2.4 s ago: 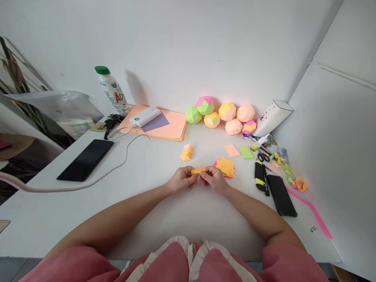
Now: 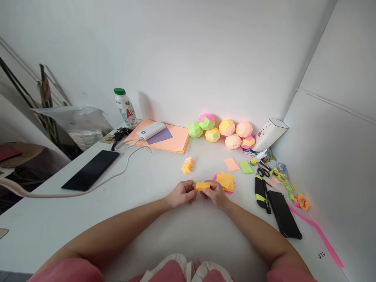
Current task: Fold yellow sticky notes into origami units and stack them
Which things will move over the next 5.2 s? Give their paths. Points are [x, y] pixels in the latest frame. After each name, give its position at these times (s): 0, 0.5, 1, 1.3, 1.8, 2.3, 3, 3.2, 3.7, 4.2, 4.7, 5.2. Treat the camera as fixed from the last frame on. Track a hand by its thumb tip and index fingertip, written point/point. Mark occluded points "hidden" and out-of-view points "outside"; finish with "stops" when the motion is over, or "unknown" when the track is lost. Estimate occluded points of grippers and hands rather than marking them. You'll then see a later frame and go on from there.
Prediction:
left hand: [197, 194]/[195, 193] [198, 190]/[194, 189] [197, 183]/[189, 183] [198, 184]/[199, 181] [200, 187]/[200, 185] [199, 188]/[193, 189] [197, 189]/[201, 181] [198, 189]/[201, 181] [200, 187]/[202, 187] [200, 188]/[201, 186] [200, 188]/[201, 189] [199, 187]/[199, 192]
right hand: [204, 191]/[203, 193] [204, 189]/[203, 191] [202, 188]/[204, 194] [205, 193]/[201, 183] [202, 188]/[201, 184] [202, 190]/[203, 193] [200, 189]/[203, 193] [201, 188]/[202, 193] [202, 187]/[203, 187] [201, 188]/[200, 185] [201, 187]/[200, 188] [202, 187]/[202, 189]

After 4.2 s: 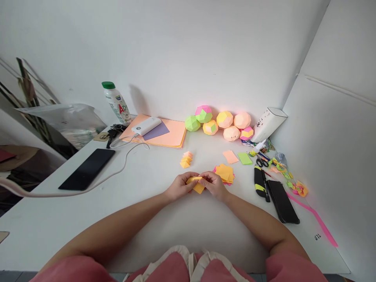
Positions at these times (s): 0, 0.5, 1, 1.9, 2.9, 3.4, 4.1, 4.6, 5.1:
left hand: [199, 180]/[200, 178] [199, 180]/[200, 181] [198, 179]/[198, 184] [198, 179]/[197, 177] [197, 177]/[195, 176] [198, 177]/[194, 178] stops

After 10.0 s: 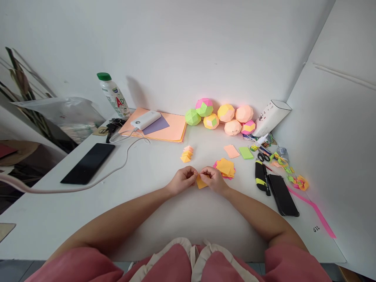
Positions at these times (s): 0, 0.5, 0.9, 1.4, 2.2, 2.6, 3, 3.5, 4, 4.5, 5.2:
folded yellow sticky note: [200, 182] [199, 181] [199, 182] [198, 180] [198, 178] [197, 179] [198, 179] [200, 178] [201, 173] [199, 174] [198, 174]
left hand: [198, 174]/[196, 176] [198, 174]/[194, 175] [198, 175]/[196, 177] [198, 174]/[194, 174] [196, 171]/[193, 174] [197, 173]/[194, 175] [197, 172]/[193, 173] [197, 171]/[193, 174] [193, 165]/[191, 169] [195, 170]/[190, 168] [196, 175]/[196, 169]
right hand: [201, 175]/[201, 177] [201, 176]/[202, 177] [201, 176]/[202, 178] [201, 175]/[202, 176] [205, 171]/[203, 174] [201, 174]/[202, 176] [204, 172]/[205, 174] [204, 172]/[205, 175] [206, 169]/[207, 171] [205, 169]/[205, 172] [200, 176]/[199, 168]

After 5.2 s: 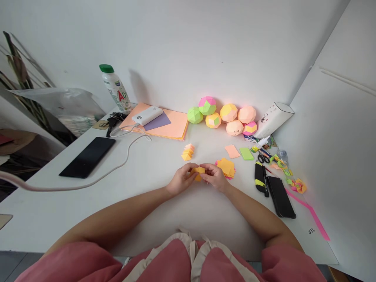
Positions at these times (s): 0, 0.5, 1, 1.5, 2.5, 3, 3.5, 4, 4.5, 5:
left hand: [197, 174]/[197, 168] [197, 173]/[199, 165] [198, 174]/[200, 161] [199, 174]/[202, 165] [199, 174]/[202, 177] [199, 175]/[200, 179] [199, 175]/[198, 181] [199, 175]/[199, 180] [199, 174]/[199, 179] [200, 173]/[200, 175]
right hand: [201, 175]/[200, 167] [201, 175]/[202, 176] [203, 171]/[206, 175] [203, 173]/[203, 177] [204, 172]/[205, 171] [204, 171]/[206, 171] [204, 172]/[206, 172] [205, 171]/[207, 172] [207, 168]/[207, 171] [205, 171]/[204, 172]

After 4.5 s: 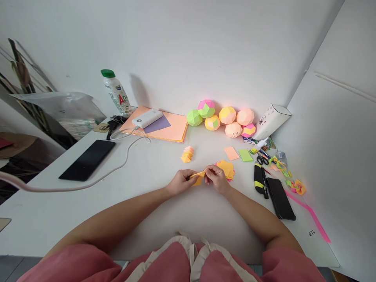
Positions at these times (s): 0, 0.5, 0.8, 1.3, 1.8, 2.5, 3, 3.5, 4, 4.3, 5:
left hand: [198, 176]/[198, 181] [199, 175]/[199, 177] [199, 175]/[199, 177] [198, 173]/[198, 177] [197, 173]/[196, 178] [198, 177]/[195, 178] [197, 177]/[194, 179] [194, 175]/[191, 176] [197, 174]/[195, 174] [197, 175]/[195, 177] [197, 177]/[195, 179]
right hand: [206, 170]/[206, 173] [204, 172]/[204, 174] [203, 174]/[201, 173] [202, 174]/[201, 173] [202, 174]/[201, 175] [200, 177]/[198, 176] [199, 177]/[198, 177] [201, 175]/[200, 175] [201, 175]/[201, 175] [201, 176]/[201, 177] [201, 178]/[202, 179]

